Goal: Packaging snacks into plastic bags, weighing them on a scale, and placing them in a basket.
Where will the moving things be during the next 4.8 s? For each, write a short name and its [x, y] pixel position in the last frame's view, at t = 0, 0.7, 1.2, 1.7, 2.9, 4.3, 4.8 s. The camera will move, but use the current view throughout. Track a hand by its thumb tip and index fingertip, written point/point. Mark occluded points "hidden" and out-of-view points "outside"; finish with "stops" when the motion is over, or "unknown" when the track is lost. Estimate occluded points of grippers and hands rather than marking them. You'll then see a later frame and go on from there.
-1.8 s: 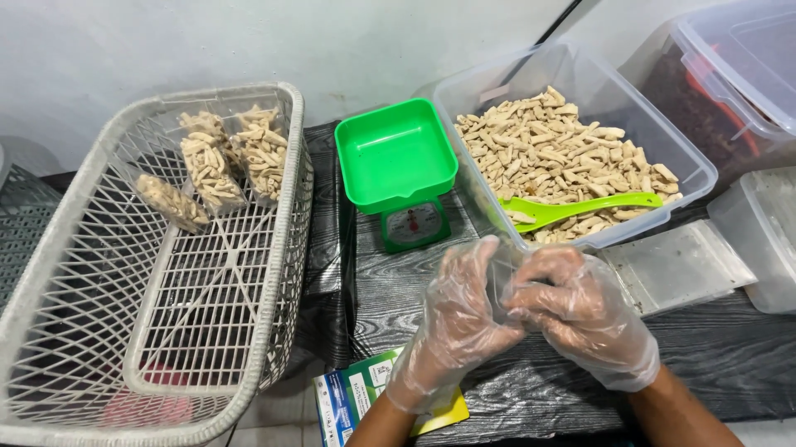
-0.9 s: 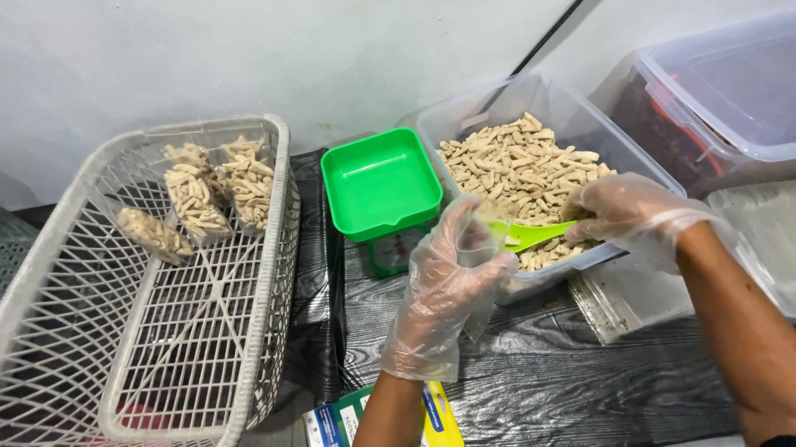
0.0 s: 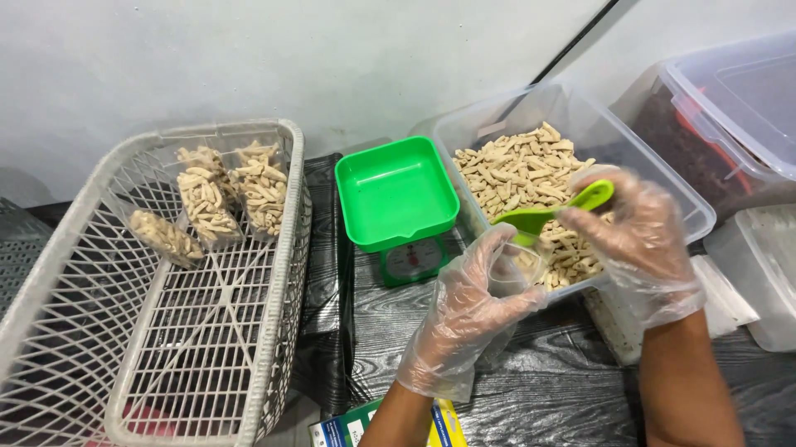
small clear plastic bag: [510, 279] [521, 267] [519, 270] [518, 269] [504, 259] stops
lime green plastic spoon: [556, 214] [644, 187] [601, 215] [626, 186] [655, 203] [603, 217] [613, 177]
left hand: [540, 294]/[515, 234] [546, 294]/[529, 242] [544, 295]/[528, 240] [545, 297]/[538, 253] [531, 259]/[509, 263] [526, 266]/[502, 240] [526, 266]/[507, 246]
right hand: [560, 213]/[571, 190] [641, 187]/[635, 191] [603, 215]/[597, 216] [624, 205]/[612, 202] [645, 193]/[638, 210] [612, 207]/[592, 227] [606, 200]/[598, 192]

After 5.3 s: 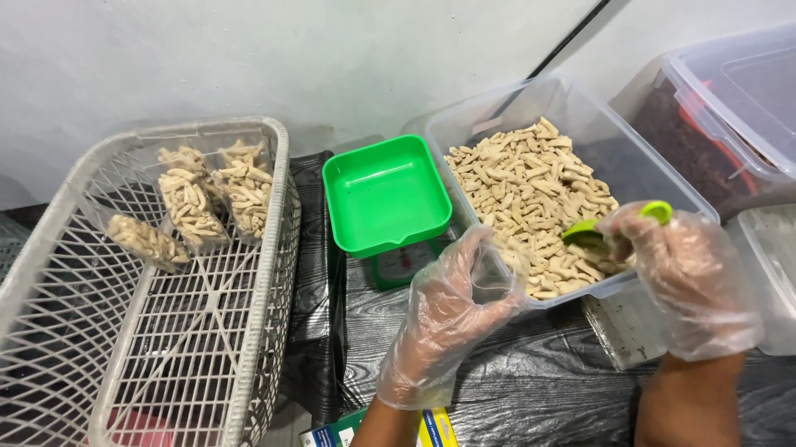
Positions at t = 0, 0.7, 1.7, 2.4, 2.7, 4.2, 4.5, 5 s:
lime green plastic spoon: [612, 226] [619, 204] [657, 214] [661, 205] [673, 201] [660, 197] [631, 212] [649, 210]
left hand: [520, 279]/[502, 249] [520, 276]/[501, 238] [522, 278]/[500, 248] [523, 280]/[501, 240] [524, 279]/[506, 253] [525, 282]/[495, 254] [527, 282]/[496, 255] [525, 294]/[497, 256]
right hand: [622, 215]/[601, 231] [621, 200]/[628, 223] [706, 176]/[679, 198] [696, 167]/[707, 174] [727, 158]/[738, 170] [673, 184]/[654, 192] [635, 193]/[617, 207] [676, 173]/[657, 192]

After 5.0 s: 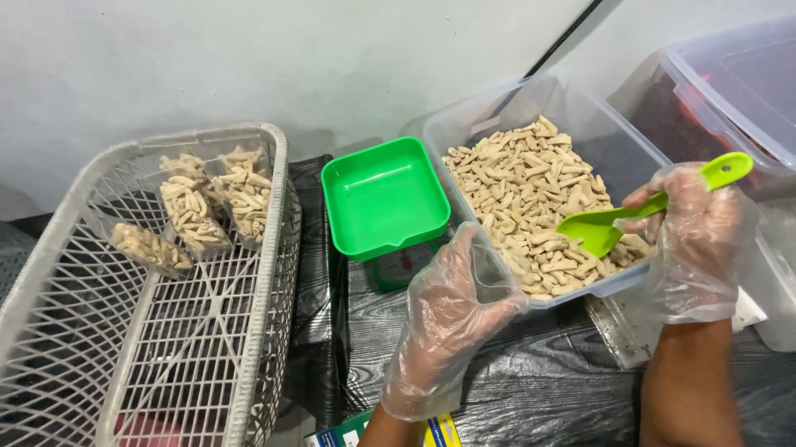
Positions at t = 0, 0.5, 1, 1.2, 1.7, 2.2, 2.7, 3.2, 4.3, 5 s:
lime green plastic spoon: [647, 207] [643, 205] [650, 203] [651, 203] [657, 199] [619, 264] [679, 219] [643, 225] [628, 257] [633, 205]
left hand: [521, 296]/[492, 258] [523, 293]/[487, 238] [524, 292]/[490, 242] [526, 292]/[492, 251] [524, 294]/[481, 230] [529, 292]/[489, 233] [525, 293]/[493, 248] [525, 299]/[490, 243] [526, 296]/[481, 238] [527, 290]/[493, 249]
right hand: [673, 170]/[655, 189] [676, 170]/[654, 184] [699, 161]/[672, 179] [709, 162]/[683, 176] [748, 167]/[718, 169] [674, 279]/[625, 265] [737, 233]/[682, 234] [661, 186]/[644, 211] [702, 281]/[653, 258] [641, 197]/[628, 199]

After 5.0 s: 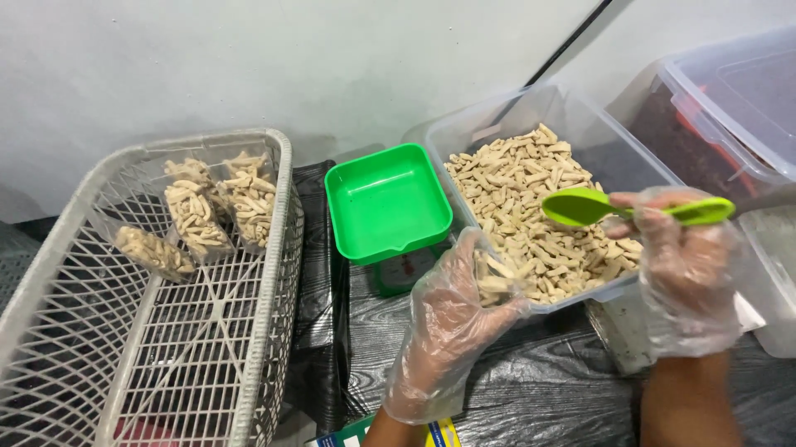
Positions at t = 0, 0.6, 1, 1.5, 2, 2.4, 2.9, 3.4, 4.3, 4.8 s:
lime green plastic spoon: [632, 211] [640, 223] [656, 223] [669, 220] [647, 216] [649, 217] [657, 217] [601, 293] [587, 218] [647, 222]
left hand: [529, 294]/[495, 253] [530, 298]/[495, 267] [533, 296]/[497, 266] [531, 297]/[494, 266] [532, 297]/[495, 267] [531, 299]/[494, 266] [528, 298]/[492, 256] [529, 292]/[485, 230] [518, 286]/[497, 268] [526, 301]/[488, 241]
right hand: [640, 203]/[627, 205] [661, 185]/[644, 207] [686, 175]/[672, 189] [713, 169]/[693, 187] [690, 169]/[686, 179] [696, 170]/[695, 179] [772, 197]/[738, 192] [648, 341]/[604, 315] [591, 220]/[582, 224] [683, 175]/[685, 183]

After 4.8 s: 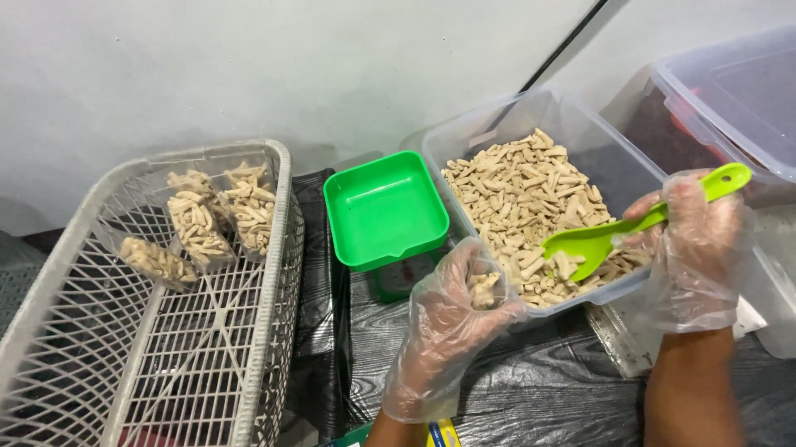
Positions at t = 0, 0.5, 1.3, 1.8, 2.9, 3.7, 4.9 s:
lime green plastic spoon: [641, 222] [606, 216] [640, 225] [593, 288] [634, 222] [638, 224] [645, 218]
left hand: [522, 302]/[484, 245] [527, 304]/[492, 252] [525, 302]/[491, 253] [525, 297]/[489, 241] [528, 325]/[469, 237] stops
right hand: [674, 175]/[677, 183] [643, 176]/[648, 183] [741, 222]/[749, 204] [653, 334]/[587, 299] [661, 177]/[655, 187] [675, 173]/[676, 184] [728, 198]/[734, 193]

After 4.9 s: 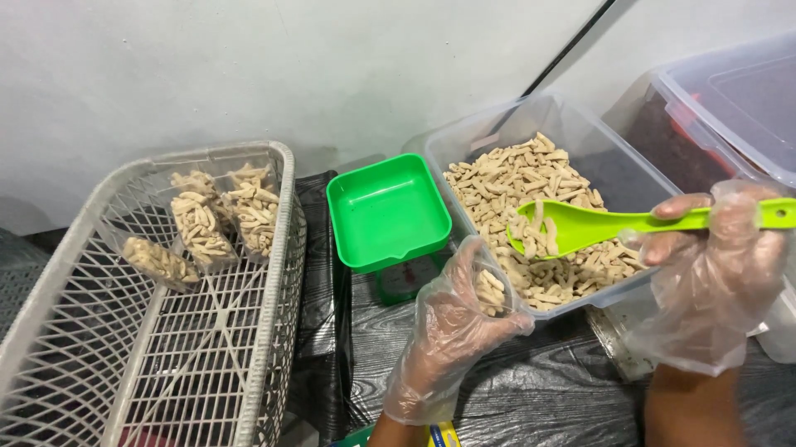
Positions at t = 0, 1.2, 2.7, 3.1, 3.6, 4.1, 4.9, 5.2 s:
small clear plastic bag: [493, 291] [471, 289] [486, 290] [487, 289] [486, 288] [484, 283] [482, 285] [490, 290]
lime green plastic spoon: [647, 222] [631, 237] [631, 223] [654, 217] [630, 257] [594, 291] [573, 244] [569, 260]
left hand: [531, 321]/[475, 239] [499, 289]/[471, 250] [517, 296]/[482, 250] [519, 302]/[482, 248] [524, 304]/[478, 242] [521, 302]/[481, 236] [521, 301]/[484, 251] [529, 314]/[485, 249]
right hand: [729, 203]/[736, 198] [636, 230]/[636, 232] [670, 177]/[666, 191] [722, 185]/[730, 189] [726, 278]/[730, 258] [657, 334]/[587, 318] [542, 265]/[554, 241] [502, 320]/[510, 269]

